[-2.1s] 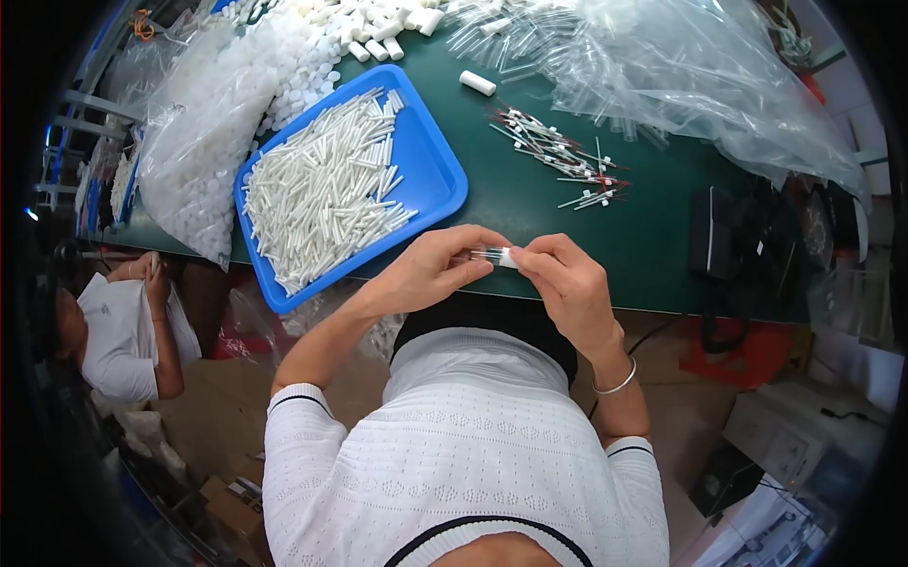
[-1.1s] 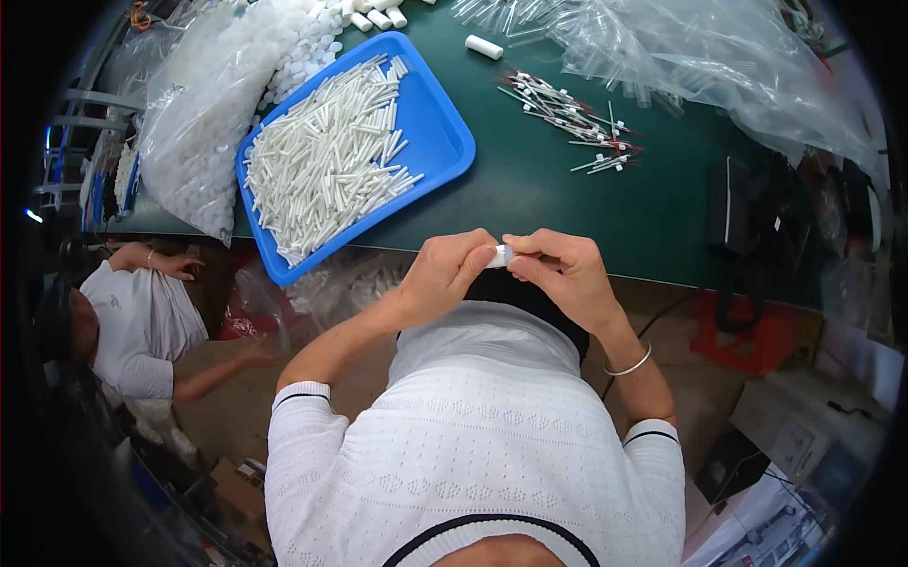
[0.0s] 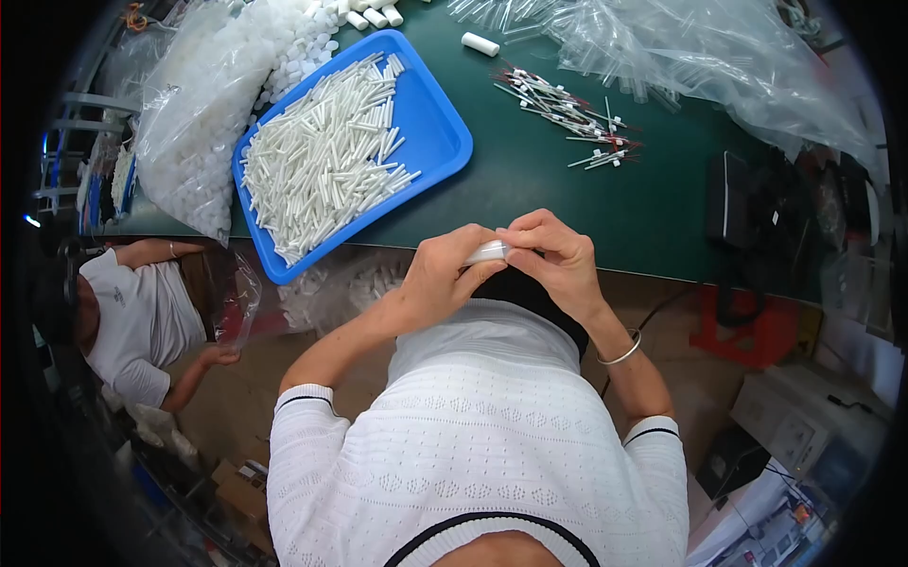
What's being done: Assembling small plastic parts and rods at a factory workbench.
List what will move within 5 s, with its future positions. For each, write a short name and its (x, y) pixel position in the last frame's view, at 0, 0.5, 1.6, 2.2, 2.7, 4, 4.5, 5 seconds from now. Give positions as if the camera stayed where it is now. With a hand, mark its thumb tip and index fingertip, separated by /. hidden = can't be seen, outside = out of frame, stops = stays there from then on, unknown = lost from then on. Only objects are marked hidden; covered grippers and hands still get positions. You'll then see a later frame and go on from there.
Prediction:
clear plastic tube: (484, 254) (499, 264) hidden hidden hidden hidden hidden hidden
thin rod with red wires: hidden hidden (599, 194) (546, 221) (562, 188) (510, 229) (509, 221) (501, 220)
round translucent cap: hidden hidden hidden hidden (371, 56) (473, 204) (472, 213) (486, 217)
left hand: (500, 261)/(495, 251) (493, 234)/(497, 290) (529, 220)/(538, 203) (392, 83)/(390, 80) (378, 64)/(370, 54) (466, 212)/(478, 186) (461, 217)/(476, 196) (485, 230)/(489, 208)
right hand: (507, 261)/(501, 243) (523, 253)/(502, 235) (600, 201)/(604, 181) (547, 224)/(543, 218) (563, 192)/(558, 191) (516, 233)/(521, 236) (513, 229)/(519, 238) (493, 225)/(495, 219)

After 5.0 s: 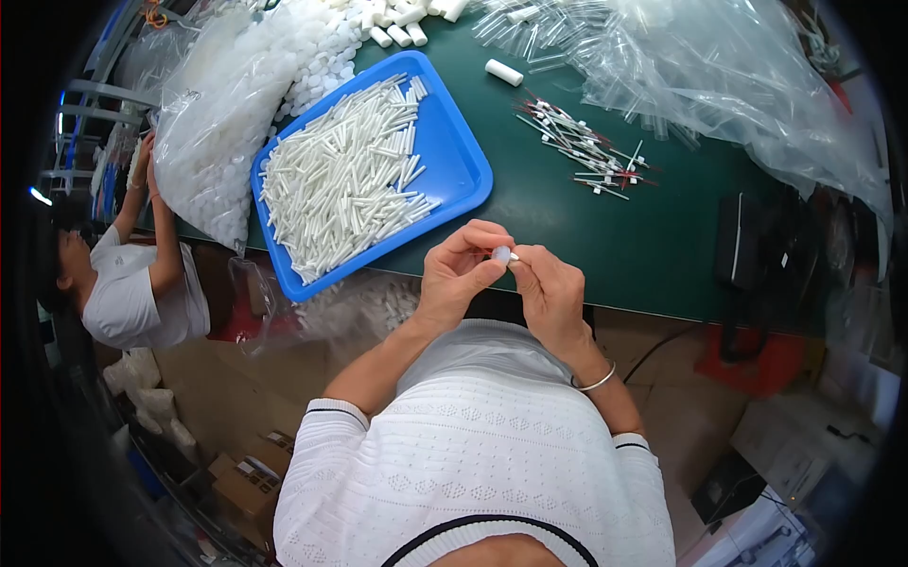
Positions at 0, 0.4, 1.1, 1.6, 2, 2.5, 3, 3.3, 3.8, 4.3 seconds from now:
thin rod with red wires: (515, 258) (524, 242) (543, 210) (525, 223) (519, 236) hidden hidden hidden hidden hidden
round translucent cap: (501, 255) (499, 267) (568, 208) (545, 220) (526, 234) (598, 214) (566, 222) (569, 224) (559, 234) hidden
thin white sleeve: hidden hidden (501, 212) (499, 222) (508, 237) (567, 219) (543, 223) (543, 226) (532, 239) hidden
white foam cylinder: (504, 72) (504, 72) (504, 72) (504, 72) (504, 72) (504, 68) (526, 229) (528, 233) (523, 227) (530, 217)
left hand: (499, 267)/(504, 245) (487, 268)/(497, 243) (492, 219)/(498, 207) (490, 225)/(494, 213) (503, 247)/(511, 229) (487, 83)/(489, 75) (508, 239)/(516, 217) (507, 242)/(519, 221) (496, 233)/(506, 222) (521, 224)/(524, 205)
right hand: (507, 262)/(509, 256) (507, 271)/(498, 265) (577, 217)/(563, 187) (547, 230)/(539, 201) (520, 233)/(517, 233) (598, 216)/(592, 197) (583, 221)/(561, 207) (581, 222)/(559, 212) (565, 232)/(553, 221) (531, 229)/(541, 210)

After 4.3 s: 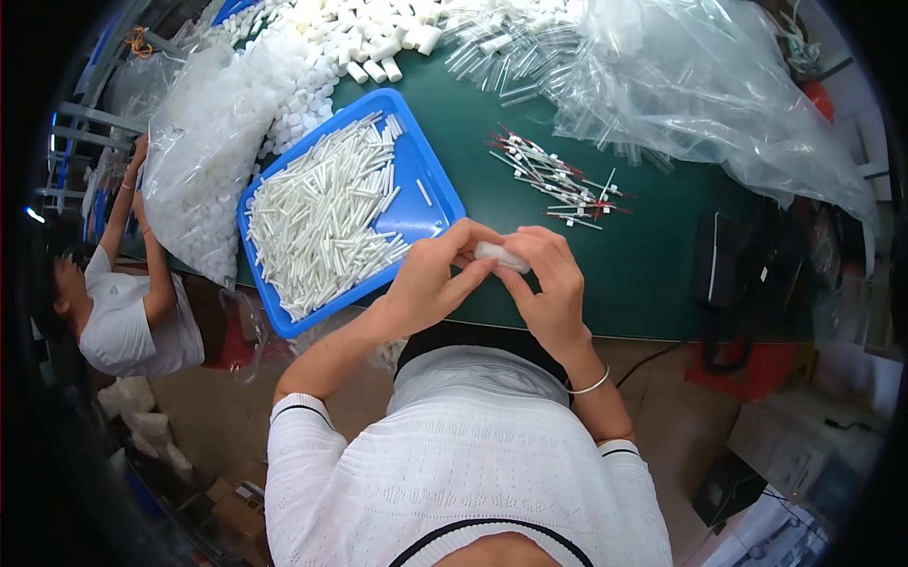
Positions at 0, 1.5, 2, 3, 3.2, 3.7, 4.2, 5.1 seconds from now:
round translucent cap: hidden (501, 310) (500, 320) (481, 320) (419, 334) hidden hidden hidden
white foam cylinder: (501, 257) (485, 319) (471, 328) (465, 344) (415, 343) hidden hidden hidden
clear plastic tube: hidden (485, 310) (472, 319) (466, 334) (415, 338) hidden hidden hidden
thin rod with red wires: hidden hidden hidden hidden hidden (565, 246) (549, 262) (504, 275)
left hand: (494, 262)/(496, 243) (489, 314)/(496, 316) (489, 326)/(480, 317) (456, 312)/(491, 333) (411, 334)/(423, 329) (484, 309)/(486, 302) (529, 267)/(531, 258) (465, 255)/(479, 244)
right hand: (505, 265)/(513, 248) (507, 314)/(508, 307) (501, 331)/(498, 313) (549, 275)/(541, 261) (613, 215)/(608, 203) (576, 251)/(574, 240) (555, 265)/(557, 254) (509, 279)/(495, 286)

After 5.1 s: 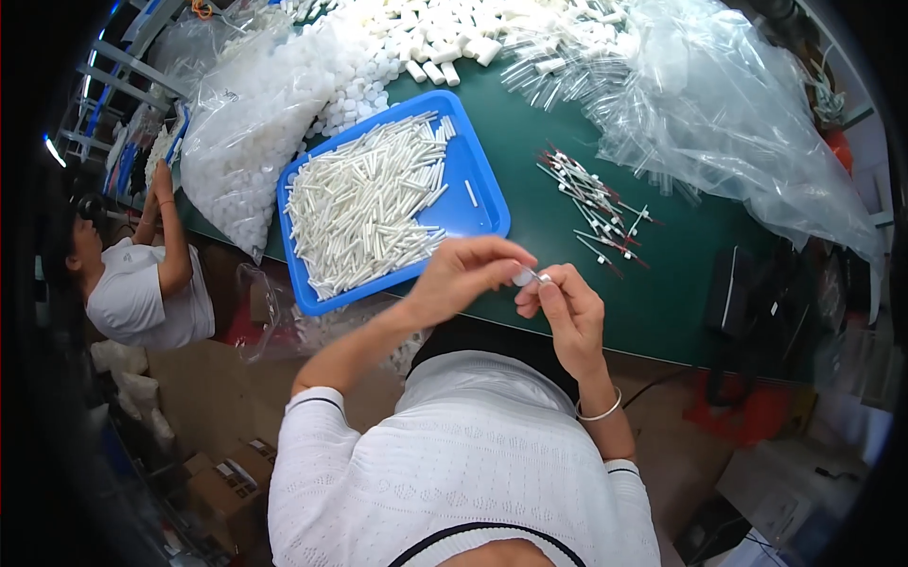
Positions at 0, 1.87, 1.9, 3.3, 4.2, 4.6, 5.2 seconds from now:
thin rod with red wires: (543, 279) (525, 294) (529, 292) (536, 275) hidden hidden hidden
round translucent cap: (524, 276) (525, 294) (529, 292) (544, 270) (563, 247) (578, 236) (536, 270)
thin white sleeve: (471, 193) (471, 193) (471, 193) (525, 275) (531, 248) (548, 239) (514, 274)
white foam cylinder: (416, 71) (416, 71) (416, 71) (416, 71) (415, 77) (472, 165) (506, 269)
left hand: (508, 257)/(522, 248) (472, 243)/(479, 234) (462, 221)/(469, 213) (508, 279)/(512, 269) (401, 80)/(413, 75) (460, 178)/(464, 160) (484, 271)/(496, 257)
right hand: (549, 283)/(533, 289) (528, 305)/(516, 298) (530, 305)/(519, 297) (535, 284)/(543, 264) (554, 263)/(560, 234) (576, 243)/(572, 223) (541, 275)/(532, 259)

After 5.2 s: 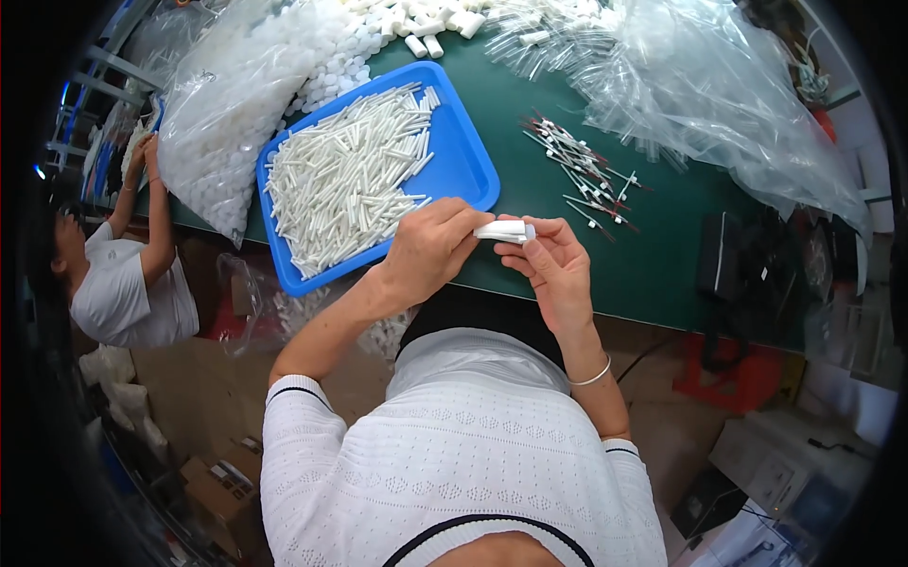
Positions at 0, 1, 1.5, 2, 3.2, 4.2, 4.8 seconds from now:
thin rod with red wires: hidden hidden hidden hidden hidden (536, 257) (469, 268)
round translucent cap: (529, 231) (575, 234) (552, 255) (528, 276) (533, 292) (528, 274) (468, 279)
white foam cylinder: (499, 230) (558, 210) (549, 251) (524, 276) (521, 294) (521, 311) (471, 299)
clear plastic tube: hidden hidden (512, 246) (513, 275) (511, 290) (515, 297) (463, 299)
left hand: (475, 235)/(487, 219) (506, 54)/(491, 43) (516, 260)/(531, 237) (517, 279)/(518, 284) (518, 303)/(515, 277) (504, 262)/(524, 318) (457, 287)/(478, 299)
right hand: (535, 236)/(524, 221) (549, 231)/(560, 212) (544, 266)/(549, 244) (534, 287)/(532, 274) (528, 302)/(530, 283) (515, 328)/(546, 272) (525, 299)/(536, 256)

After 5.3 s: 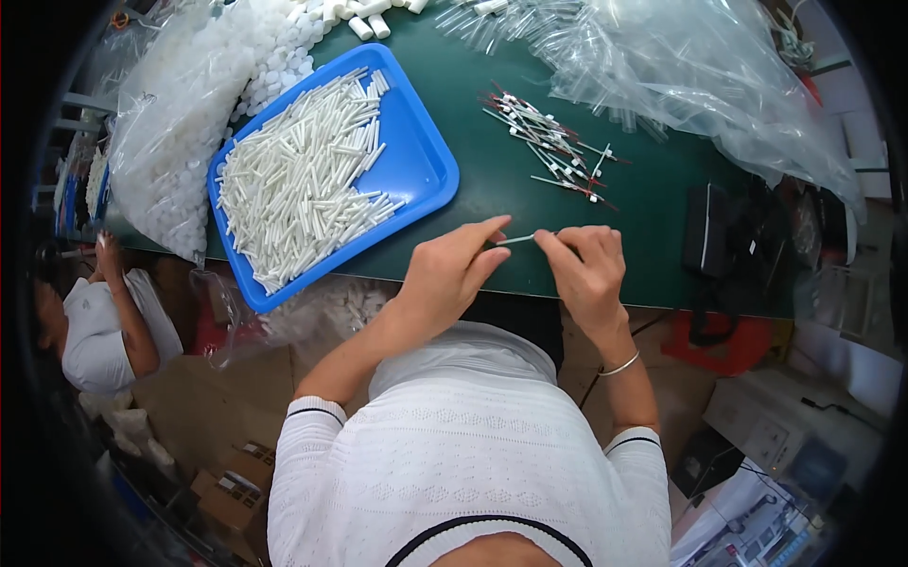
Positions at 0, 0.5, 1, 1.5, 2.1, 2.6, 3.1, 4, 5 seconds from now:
thin rod with red wires: (528, 238) (528, 217) (523, 229) (495, 243) (497, 259) (492, 259) (483, 271) (490, 216) hidden
round translucent cap: hidden hidden hidden (470, 218) (469, 237) (482, 258) (484, 258) (505, 215) (539, 197)
thin white sleeve: hidden hidden hidden hidden hidden hidden hidden (462, 217) (511, 203)
left hand: (498, 257)/(502, 244) (430, 213)/(437, 205) (308, 72)/(305, 65) (445, 217)/(469, 198) (455, 241)/(468, 217) (473, 272)/(481, 244) (391, 176)/(388, 168) (452, 227)/(459, 210) (349, 41)/(353, 35)
right hand: (552, 249)/(543, 235) (511, 219)/(499, 213) (522, 231)/(502, 233) (502, 248)/(500, 247) (503, 266)/(508, 269) (487, 264)/(488, 257) (482, 260)/(475, 249) (507, 219)/(499, 198) (542, 206)/(535, 180)

